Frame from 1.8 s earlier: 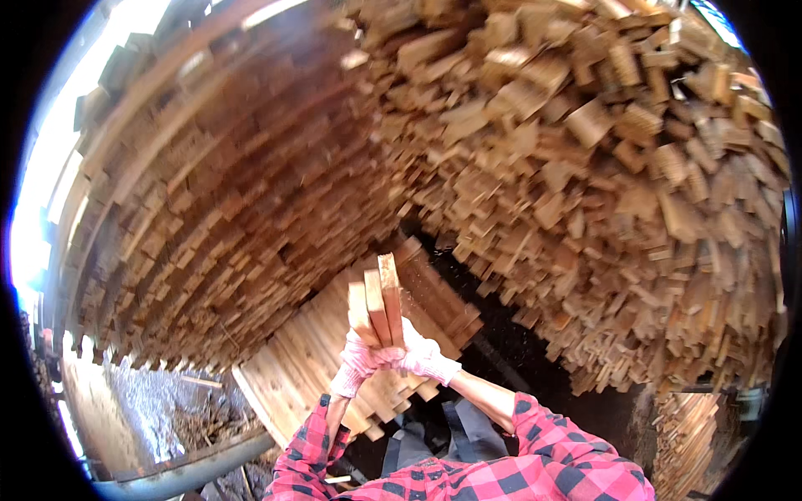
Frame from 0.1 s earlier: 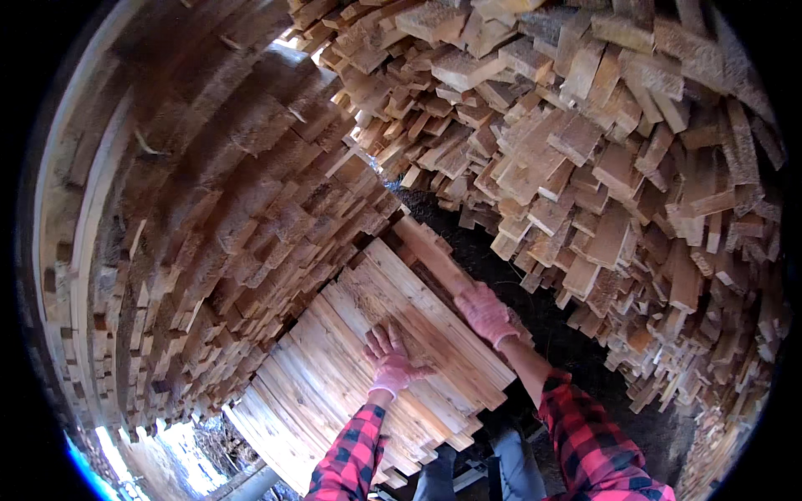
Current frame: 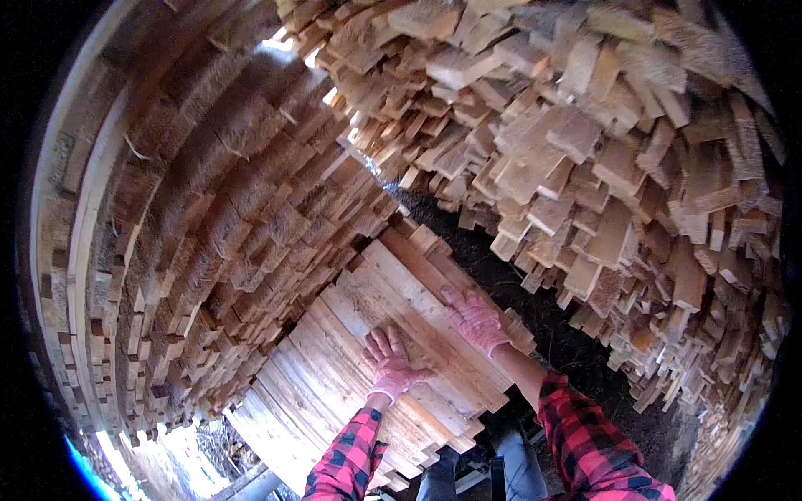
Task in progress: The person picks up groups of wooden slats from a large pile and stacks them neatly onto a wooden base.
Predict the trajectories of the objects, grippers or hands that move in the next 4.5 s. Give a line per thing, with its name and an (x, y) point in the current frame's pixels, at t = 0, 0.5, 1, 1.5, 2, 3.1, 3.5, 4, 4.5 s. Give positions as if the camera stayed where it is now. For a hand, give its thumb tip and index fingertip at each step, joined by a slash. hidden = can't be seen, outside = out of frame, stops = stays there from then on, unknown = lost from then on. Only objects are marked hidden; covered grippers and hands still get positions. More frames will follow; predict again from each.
bundle of three wooden slats: (434, 288) hidden hidden hidden hidden (449, 323) (449, 323) hidden hidden
small bundle of pale wooden slats: hidden hidden hidden hidden hidden (371, 385) (376, 370) (423, 381) (456, 314)
left hand: (436, 375)/(388, 327) (576, 315)/(531, 214) unknown
right hand: (451, 314)/(450, 289) (600, 390)/(636, 332) unknown

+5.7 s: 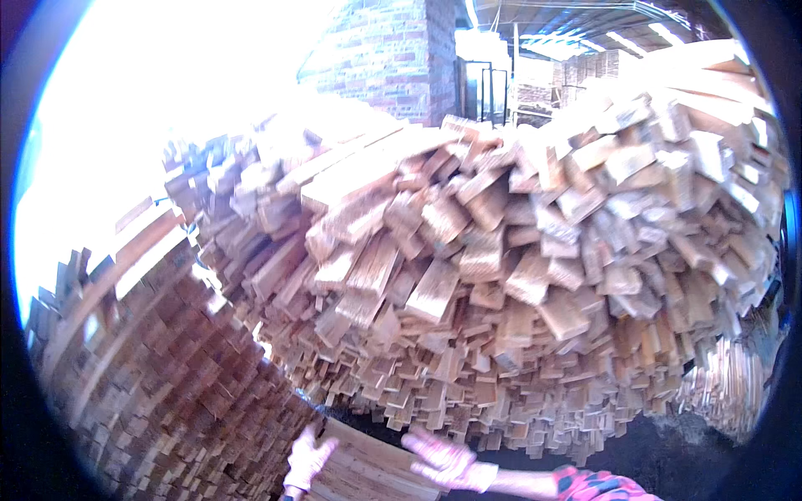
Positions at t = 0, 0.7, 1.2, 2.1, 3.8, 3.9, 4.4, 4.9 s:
bundle of long wooden slats: hidden (491, 135) (443, 134) (400, 326) (378, 412) (380, 442) outside outside
left hand: (337, 447)/(315, 427) (446, 158)/(445, 144) (404, 138)/(407, 106) outside/(377, 458) outside outside outside outside
right hand: (411, 470)/(403, 442) (483, 297)/(475, 263) (482, 292)/(477, 259) (388, 422)/(383, 385) outside/(369, 482) outside outside outside

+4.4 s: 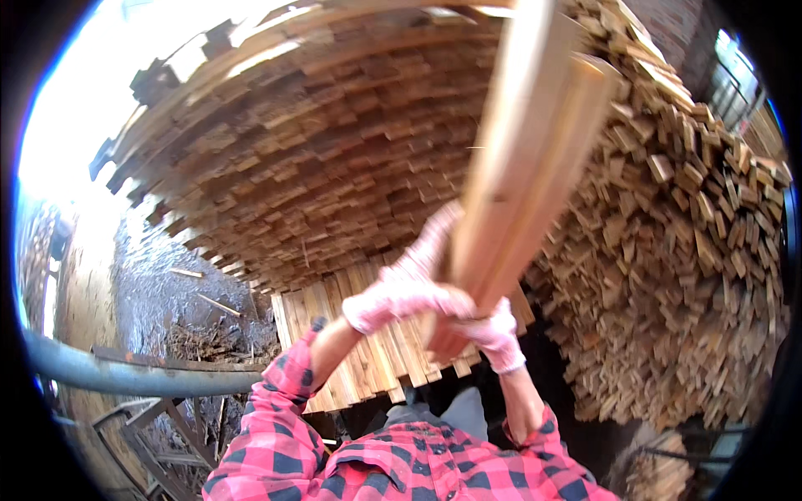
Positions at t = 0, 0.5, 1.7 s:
bundle of long wooden slats: (518, 182) (398, 305) (412, 359)
left hand: (481, 317)/(468, 217) (393, 318)/(397, 303) (364, 389)/(363, 368)
right hand: (449, 325)/(463, 279) (407, 332)/(413, 299) (475, 340)/(471, 333)

